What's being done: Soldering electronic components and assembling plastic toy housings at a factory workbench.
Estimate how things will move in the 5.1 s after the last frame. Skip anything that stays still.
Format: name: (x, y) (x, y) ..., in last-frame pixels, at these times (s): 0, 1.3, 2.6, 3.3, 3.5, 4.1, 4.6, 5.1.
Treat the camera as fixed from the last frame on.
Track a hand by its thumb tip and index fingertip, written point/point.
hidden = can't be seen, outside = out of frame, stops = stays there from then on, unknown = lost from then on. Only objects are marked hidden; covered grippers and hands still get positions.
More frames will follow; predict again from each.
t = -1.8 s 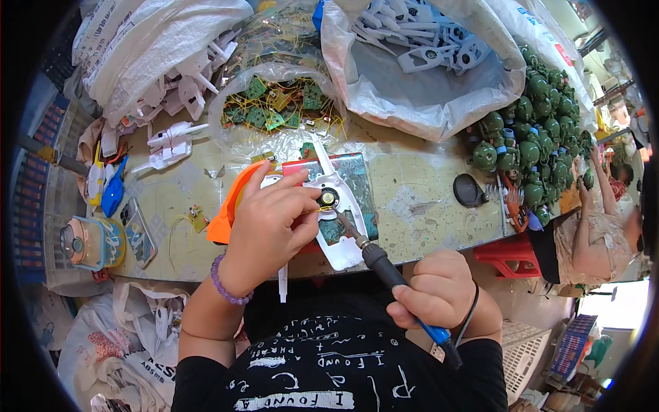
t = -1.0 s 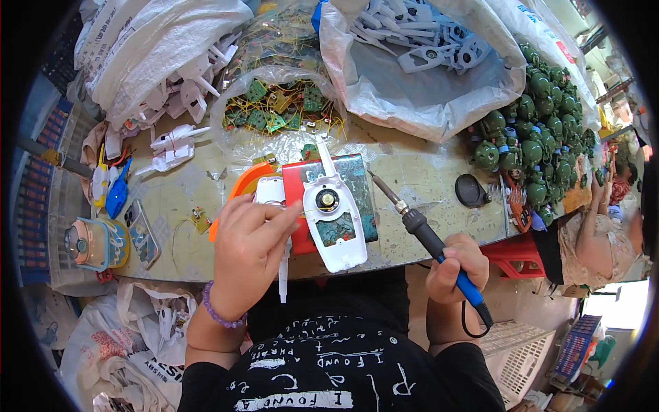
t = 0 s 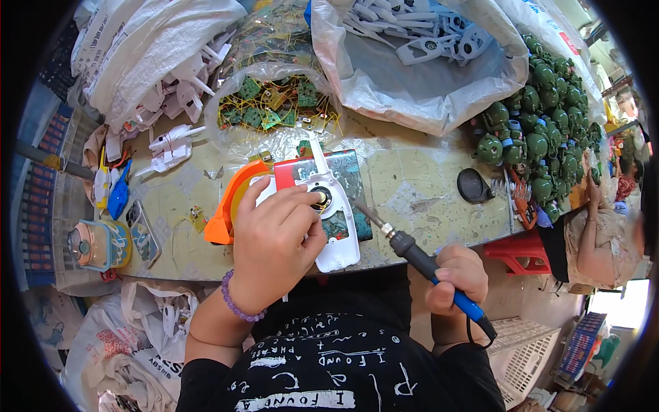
soldering iron with blue and black handle: (418, 257) (389, 269) (522, 189) (527, 196) stops
white housing cover with speaker: (331, 212) (331, 212) (331, 212) (323, 204) (314, 198) (259, 219) (263, 226) (137, 311)
white housing base with battery box: (266, 194) (266, 194) (266, 194) (266, 194) (266, 194) (240, 226) (238, 243) (136, 318)
left hand: (312, 221)/(308, 223) (314, 225)/(310, 227) (301, 222)/(301, 222) (259, 268)/(255, 258) (268, 278)/(277, 284) (272, 249)/(298, 245) (264, 258)/(293, 250) (146, 309)/(158, 309)
right hand: (438, 279)/(448, 269) (395, 293)/(403, 288) (541, 186)/(536, 188) (308, 153)/(316, 119) (295, 149)/(299, 120) (259, 292)/(238, 283) (291, 299)/(273, 290) (311, 114)/(305, 101)

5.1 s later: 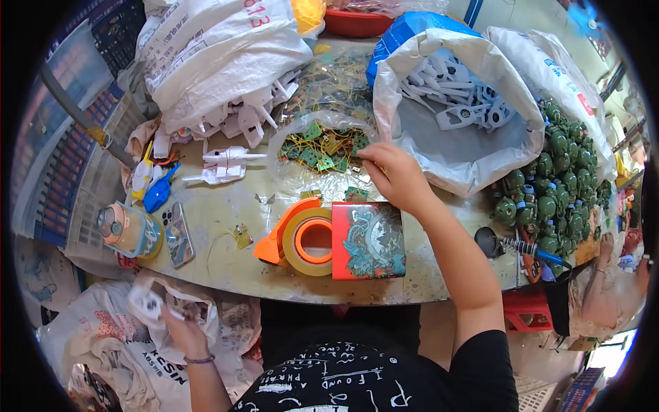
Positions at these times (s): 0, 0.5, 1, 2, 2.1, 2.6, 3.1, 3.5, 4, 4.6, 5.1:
white housing base with battery box: hidden hidden hidden (299, 226) (295, 226) (308, 238) (312, 250) stops
small circuit board with yellow wires: hidden hidden hidden (367, 161) (374, 166) (363, 239) (391, 253) (363, 241) (352, 247) (363, 231) (358, 234)
left hand: (160, 306)/(171, 308) (177, 275)/(167, 257) (267, 109)/(256, 114) (281, 262)/(278, 250) (278, 264)/(274, 252) (313, 290)/(300, 272) (362, 263)/(383, 254) (369, 235)/(372, 229) (356, 223)/(364, 220) (325, 212)/(319, 203) (333, 241)/(334, 235)
right hand: (365, 166)/(362, 154) (335, 185)/(323, 172) (335, 172)/(331, 162) (363, 158)/(356, 148) (370, 159)/(362, 151) (388, 258)/(380, 239) (435, 238)/(429, 219) (466, 230)/(471, 216) (361, 249)/(351, 223) (370, 231)/(377, 221) (355, 240)/(355, 220)

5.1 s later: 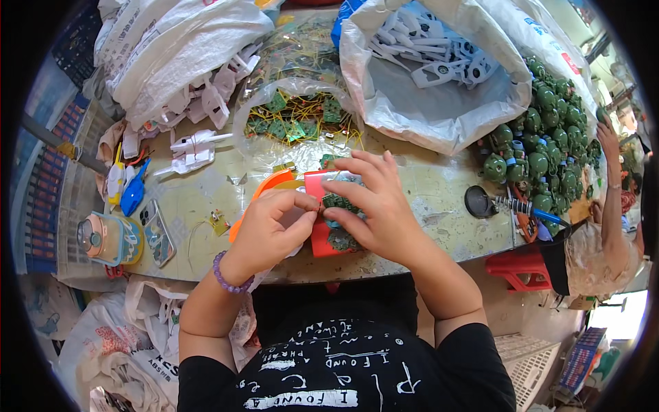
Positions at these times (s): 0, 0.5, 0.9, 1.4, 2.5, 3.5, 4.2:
soldering iron with blue and black handle: (529, 209) (529, 209) (529, 209) (535, 215) (562, 242) (396, 280) (394, 279)
small circuit board with yellow wires: (338, 204) (340, 207) (343, 206) (347, 203) (354, 203) stops
left hand: (311, 214)/(312, 208) (314, 225)/(315, 218) (322, 229)/(324, 222) (315, 229)/(317, 221) (326, 228)/(327, 222) stops
right hand: (335, 211)/(332, 189) (340, 224)/(338, 204) (351, 217)/(351, 193) (535, 210)/(537, 207) (586, 246)/(575, 245) (390, 317)/(403, 303) (388, 314)/(402, 300)

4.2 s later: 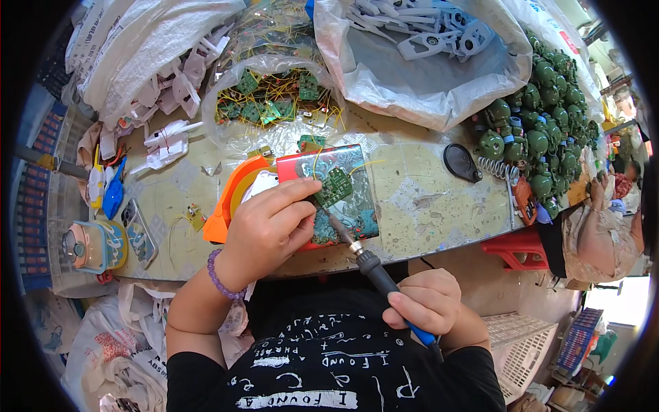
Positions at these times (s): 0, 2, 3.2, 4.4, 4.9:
soldering iron with blue and black handle: (380, 277) (388, 274) (403, 260) (403, 262) (428, 250)
small circuit board with yellow wires: (333, 187) (330, 187) (325, 184) (325, 182) (315, 193)
right hand: (376, 312)/(391, 299) (383, 309)/(399, 295) (410, 283)/(421, 268) (413, 289)/(424, 273) (450, 278)/(450, 259)

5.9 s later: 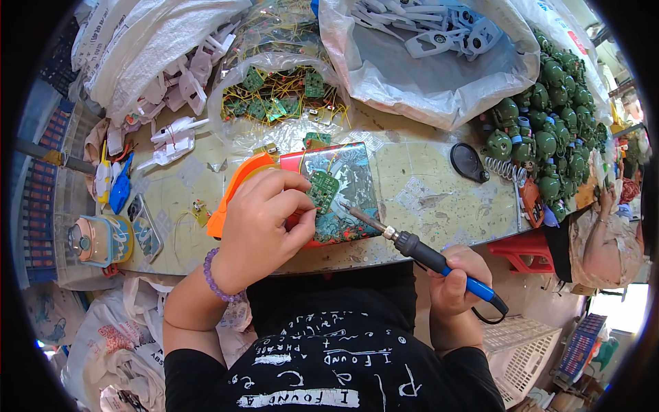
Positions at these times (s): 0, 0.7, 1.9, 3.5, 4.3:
soldering iron with blue and black handle: (424, 254) (397, 266) (389, 268) (384, 275) (422, 258)
right hand: (449, 276)/(448, 261) (404, 291)/(414, 279) (393, 296)/(406, 283) (382, 308)/(396, 295) (430, 291)/(441, 275)

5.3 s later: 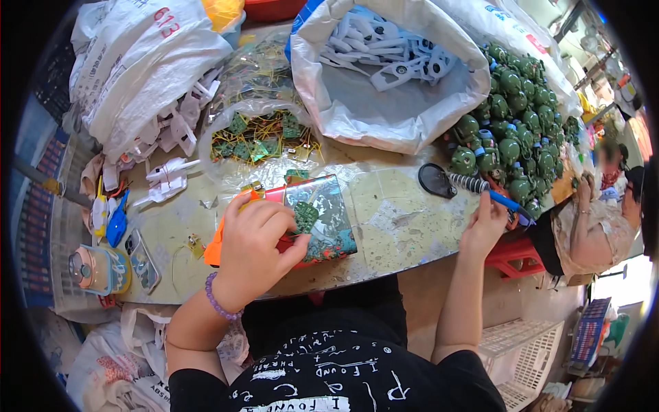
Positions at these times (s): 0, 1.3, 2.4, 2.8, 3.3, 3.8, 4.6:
small circuit board with yellow wires: (303, 217) (280, 221) (244, 228) (243, 222) (232, 225) (235, 217) hidden
white housing cover with speaker: hidden (367, 89) (272, 244) (266, 244) stops
left hand: (300, 237)/(289, 229) (289, 236)/(281, 210) (250, 245)/(234, 205) (250, 236)/(233, 201) (250, 231)/(233, 200) (247, 228)/(221, 195) (272, 229)/(272, 220)
right hand: (482, 192)/(486, 194) (371, 114)/(362, 98) (309, 218)/(303, 186) (286, 205)/(281, 192) (243, 227)/(223, 212) (263, 208)/(264, 203) (280, 216)/(280, 214)

